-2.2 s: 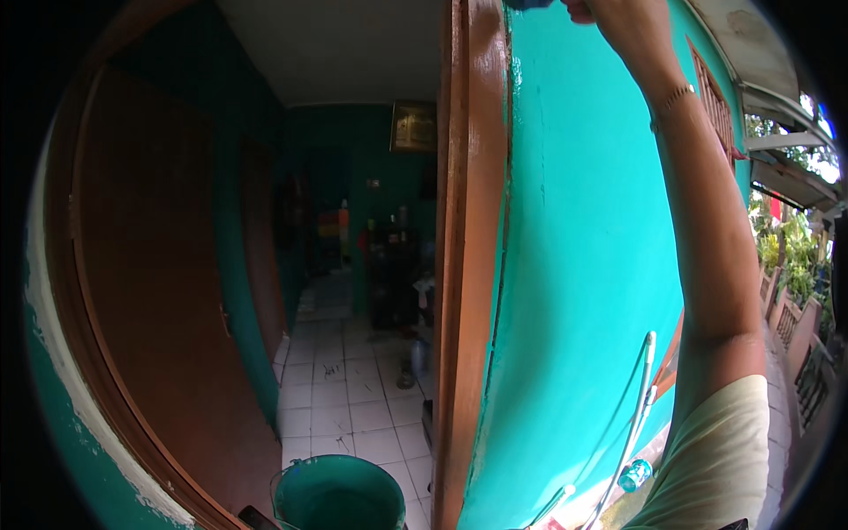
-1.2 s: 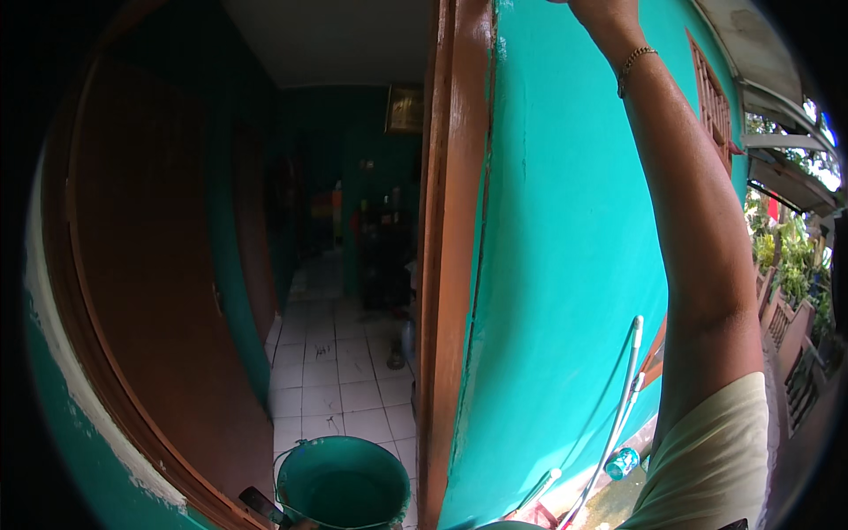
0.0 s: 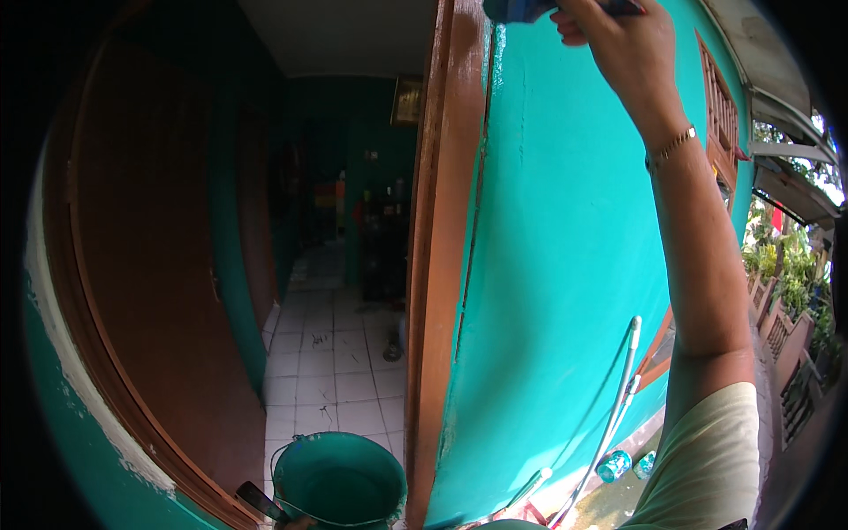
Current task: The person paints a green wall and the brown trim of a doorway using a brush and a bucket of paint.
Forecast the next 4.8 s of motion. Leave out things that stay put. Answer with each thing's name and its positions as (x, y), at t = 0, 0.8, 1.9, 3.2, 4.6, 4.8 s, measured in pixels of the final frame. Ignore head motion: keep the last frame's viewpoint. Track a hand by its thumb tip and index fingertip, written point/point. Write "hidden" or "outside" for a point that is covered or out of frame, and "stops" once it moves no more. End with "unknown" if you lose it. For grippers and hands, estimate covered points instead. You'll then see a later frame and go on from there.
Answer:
blue paintbrush: (530, 7) (505, 395) (498, 481) (466, 457) (461, 463) (472, 435)
green paint bucket: (339, 481) (361, 498) outside outside stops
scraper with green handle: (270, 507) (298, 529) outside outside stops
left hand: (313, 511)/(310, 504) outside/(323, 515) outside outside stops
right hand: outside (520, 407)/(531, 400) (517, 487)/(514, 477) (475, 456)/(479, 453) (466, 462)/(473, 459) (485, 439)/(492, 435)

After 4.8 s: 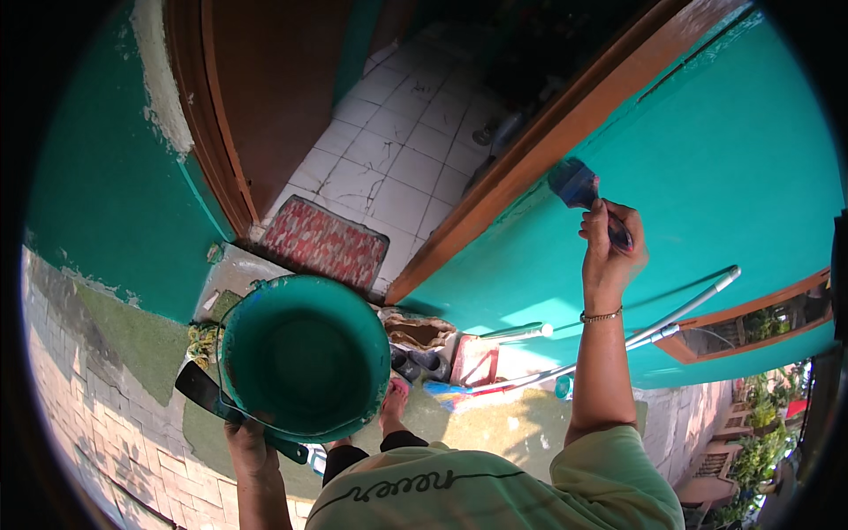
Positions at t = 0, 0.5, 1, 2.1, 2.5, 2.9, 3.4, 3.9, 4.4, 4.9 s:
blue paintbrush: (583, 191) (524, 235) (566, 214) (533, 229) (532, 230) (530, 230) (538, 223) (544, 229) (489, 265) (509, 239)
right hand: (596, 203)/(599, 208) (522, 254)/(528, 258) (574, 232)/(575, 238) (533, 250)/(539, 252) (538, 235)/(546, 239) (538, 229)/(547, 236) (550, 224)/(558, 230) (556, 232)/(564, 239) (495, 277)/(503, 277) (516, 246)/(522, 250)

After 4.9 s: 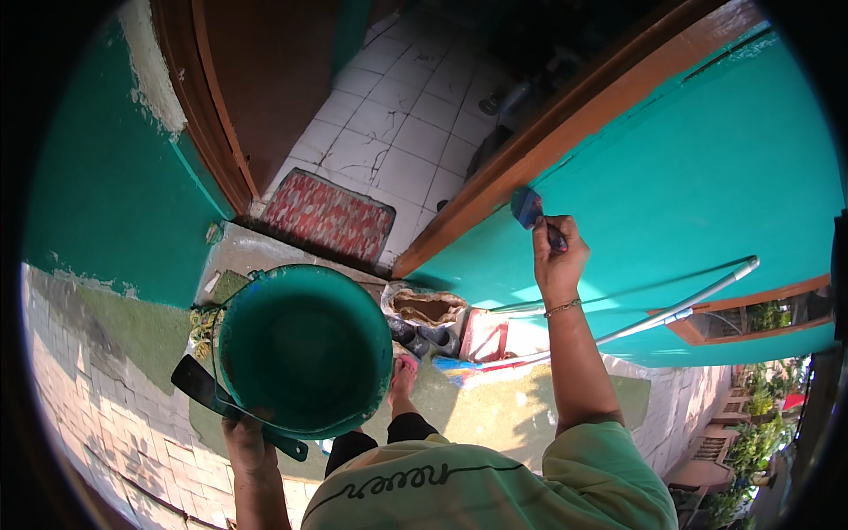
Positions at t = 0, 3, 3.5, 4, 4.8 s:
blue paintbrush: (531, 212) hidden hidden hidden (390, 239)
green paint bucket: (303, 351) hidden hidden hidden (396, 296)
scraper with green handle: (225, 404) hidden hidden hidden (249, 326)

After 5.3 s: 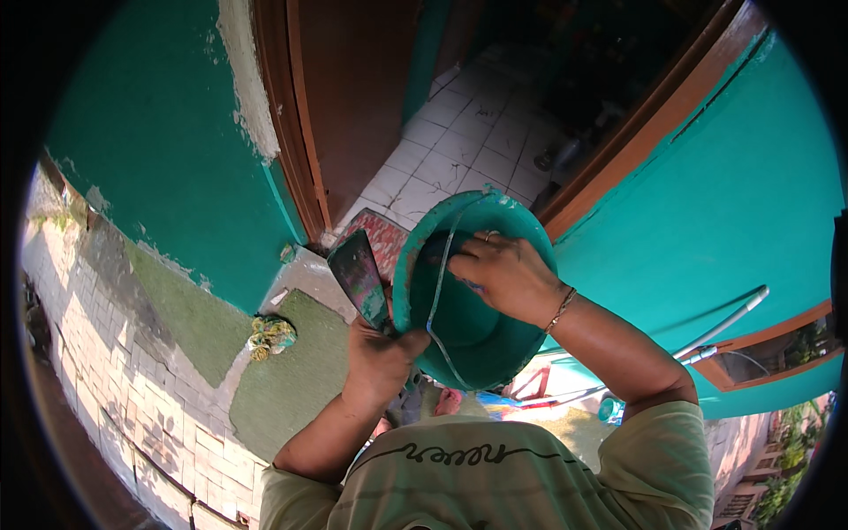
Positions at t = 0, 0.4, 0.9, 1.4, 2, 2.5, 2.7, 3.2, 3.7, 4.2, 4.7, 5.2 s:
blue paintbrush: (443, 252) (474, 260) (537, 316) (710, 221) hidden hidden hidden hidden hidden hidden hidden hidden
green paint bucket: (469, 297) (455, 283) (448, 264) (487, 240) (449, 210) (424, 156) (427, 150) (435, 152) (441, 149) (443, 142) (440, 140) (437, 131)
scraper with green handle: (371, 299) (343, 292) (313, 272) (369, 244) (354, 209) (331, 143) (335, 134) (341, 130) (347, 124) (345, 118) (340, 118) (330, 117)
left hand: (425, 335)/(423, 300) (405, 326)/(399, 293) (365, 302)/(361, 278) (408, 272)/(408, 248) (391, 231)/(391, 216) (371, 174)/(363, 156) (375, 168)/(367, 151) (378, 166)/(371, 150) (381, 161)/(374, 146) (377, 158)/(372, 146) (372, 159)/(367, 149) (371, 159)/(366, 151)
right hand: (474, 281)/(464, 271) (518, 316)/(494, 296) (545, 366)/(553, 353) (700, 273)/(723, 267) unknown

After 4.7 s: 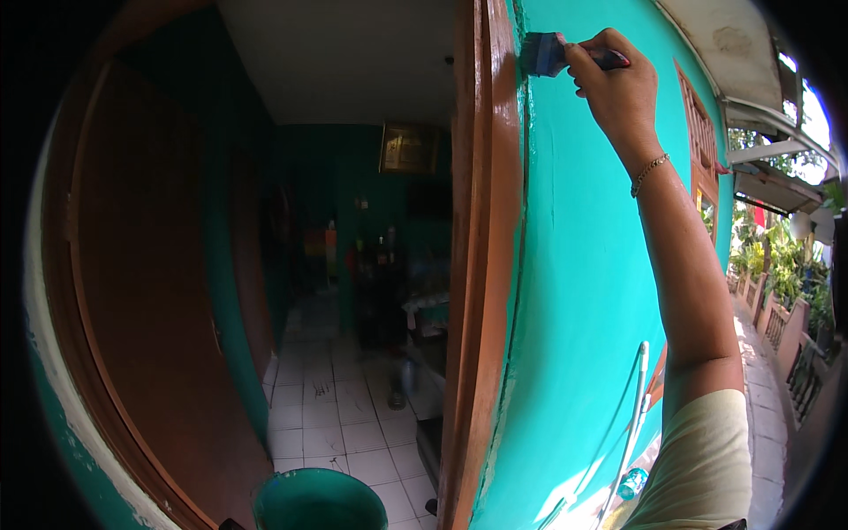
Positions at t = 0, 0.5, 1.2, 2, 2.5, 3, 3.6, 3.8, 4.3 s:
blue paintbrush: (554, 54) outside outside outside outside (551, 14) (541, 33) (557, 78) (559, 30)
green paint bucket: (319, 503) (310, 496) (294, 500) (301, 503) (294, 516) (304, 519) (305, 528) stops
scraper with green handle: (231, 525) (222, 525) outside outside outside outside outside outside outside
right hand: (563, 43)/(577, 50) outside outside outside outside (570, 7)/(575, 11) (559, 31)/(566, 35) (578, 81)/(583, 84) (584, 15)/(588, 26)

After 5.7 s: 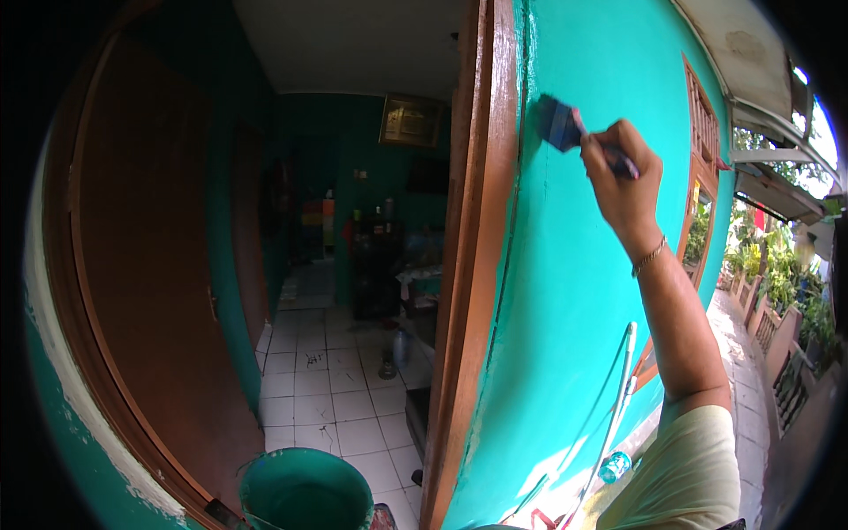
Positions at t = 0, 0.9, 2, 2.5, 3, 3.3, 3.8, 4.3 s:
blue paintbrush: (570, 130) (555, 209) (537, 382) (550, 281) (532, 329) (507, 450) (577, 202) (515, 441)
green paint bucket: (306, 493) (333, 514) outside outside outside outside outside outside
scraper with green handle: (227, 515) outside outside outside outside outside outside outside
left hand: outside/(268, 518) outside outside outside outside stops
right hand: (587, 141)/(598, 147) (579, 257)/(576, 243) (567, 413)/(561, 408) (573, 286)/(574, 274) (558, 372)/(556, 369) (530, 461)/(523, 458) (586, 240)/(597, 227) (539, 454)/(532, 451)

